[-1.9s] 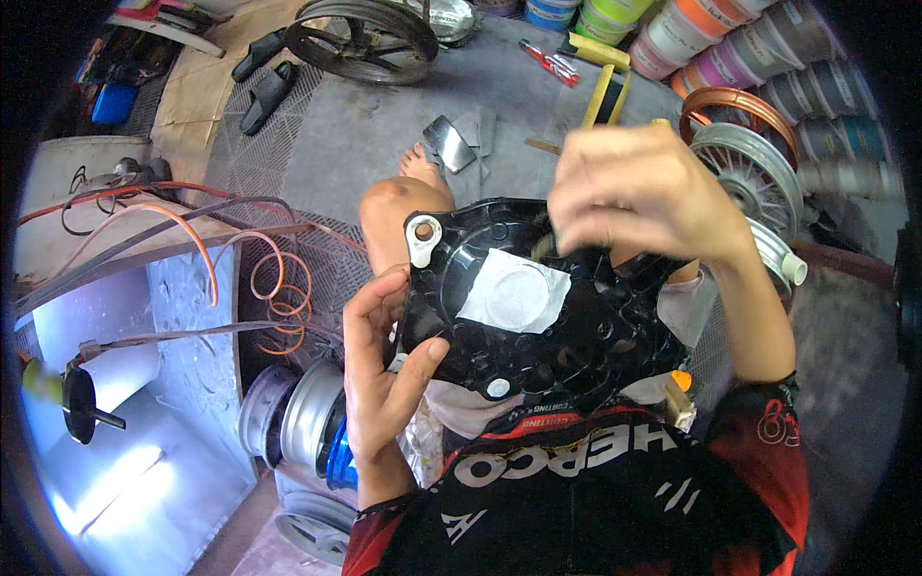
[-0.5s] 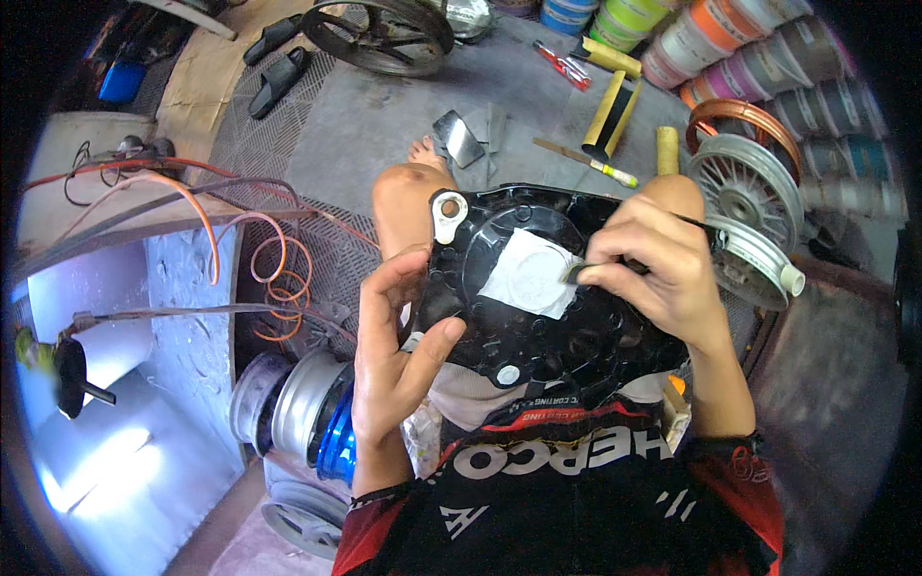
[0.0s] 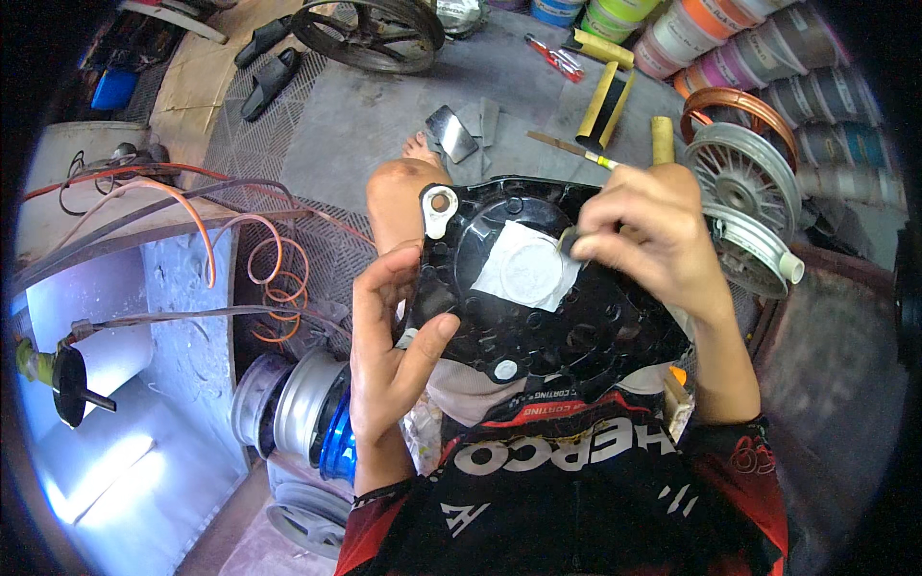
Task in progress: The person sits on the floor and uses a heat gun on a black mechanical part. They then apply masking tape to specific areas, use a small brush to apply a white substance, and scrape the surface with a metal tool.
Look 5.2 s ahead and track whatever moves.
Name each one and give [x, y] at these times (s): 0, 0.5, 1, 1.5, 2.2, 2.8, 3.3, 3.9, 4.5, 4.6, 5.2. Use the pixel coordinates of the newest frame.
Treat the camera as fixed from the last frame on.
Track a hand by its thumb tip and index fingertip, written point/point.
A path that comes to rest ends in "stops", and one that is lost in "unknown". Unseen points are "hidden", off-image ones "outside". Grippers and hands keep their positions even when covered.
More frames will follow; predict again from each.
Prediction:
small folded dark sandpaper piece: [571, 240] [575, 243] [561, 292] [584, 251] [561, 291] [559, 269] [532, 268] [517, 255] [504, 235] [539, 249] [534, 238]
right hand: [580, 253]/[592, 229] [582, 259]/[597, 237] [567, 298]/[588, 283] [584, 273]/[603, 264] [573, 282]/[590, 266] [577, 266]/[591, 246] [551, 269]/[539, 247] [536, 256]/[528, 230] [525, 241]/[542, 223] [533, 247]/[554, 229] [523, 240]/[551, 231]

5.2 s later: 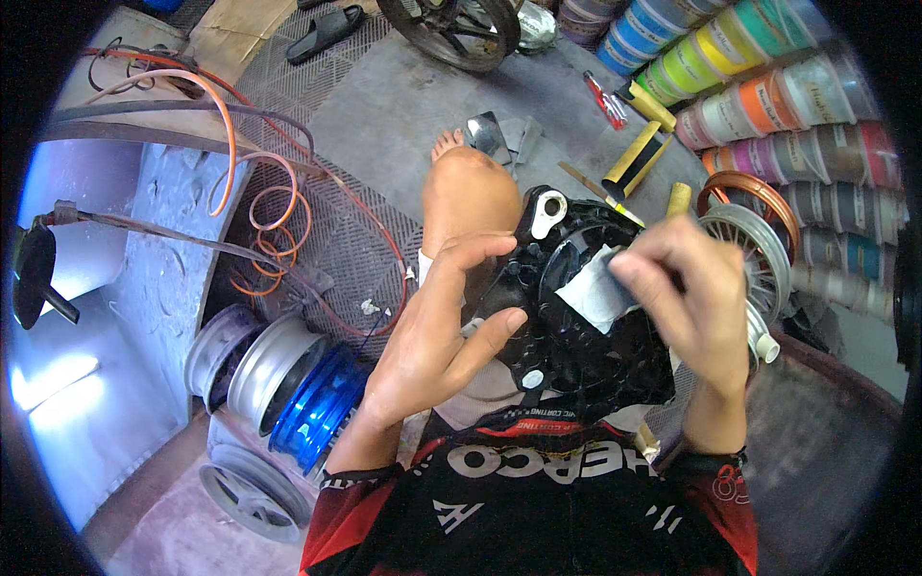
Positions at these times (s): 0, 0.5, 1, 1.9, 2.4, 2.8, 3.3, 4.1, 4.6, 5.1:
small folded dark sandpaper piece: [615, 264] [616, 232] [615, 244] [625, 247] [617, 245] [629, 264] [640, 258] [635, 248] [574, 309] [562, 296]
right hand: [605, 262]/[632, 262] [610, 248]/[634, 256] [614, 241]/[632, 246] [622, 236]/[643, 253] [624, 229]/[647, 249] [631, 242]/[650, 260] [636, 236]/[655, 257] [644, 228]/[653, 239] [590, 313]/[600, 290] [581, 300]/[594, 273]

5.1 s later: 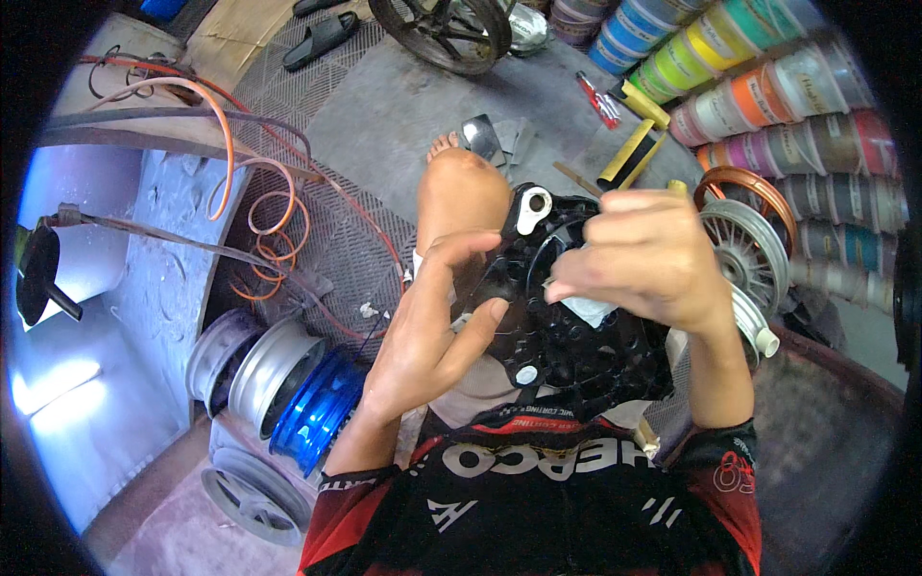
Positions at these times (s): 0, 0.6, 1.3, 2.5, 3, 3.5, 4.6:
small folded dark sandpaper piece: [549, 288] [586, 291] [639, 295] [586, 317] [596, 322] [607, 330] [604, 329]
right hand: [568, 291]/[580, 264] [568, 307]/[583, 283] [624, 317]/[655, 283] [582, 326]/[612, 319] [591, 323]/[615, 327] [599, 331]/[624, 335] [591, 327]/[621, 338]

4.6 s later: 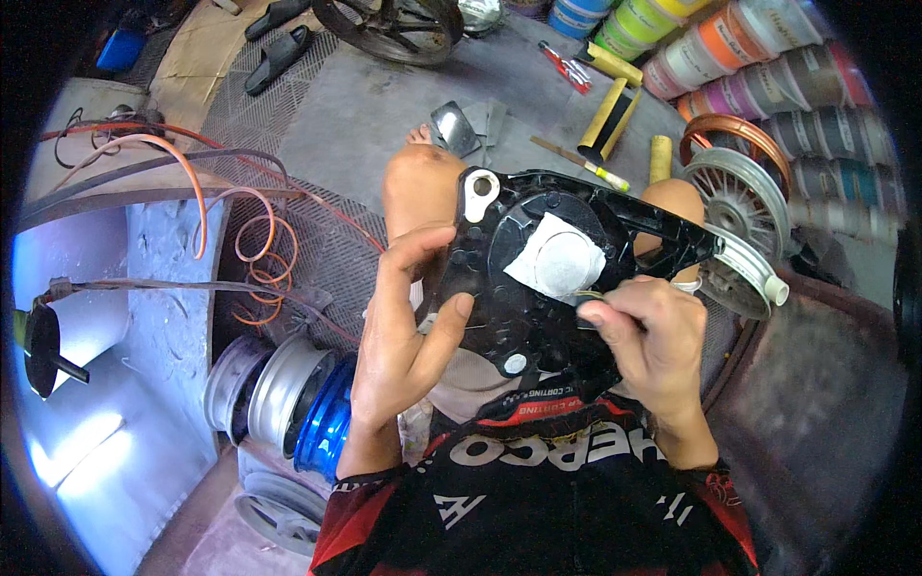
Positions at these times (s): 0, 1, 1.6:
small folded dark sandpaper piece: [588, 308] [572, 298] [607, 332]
right hand: [573, 307]/[607, 315] [568, 295]/[595, 296] [599, 346]/[625, 325]

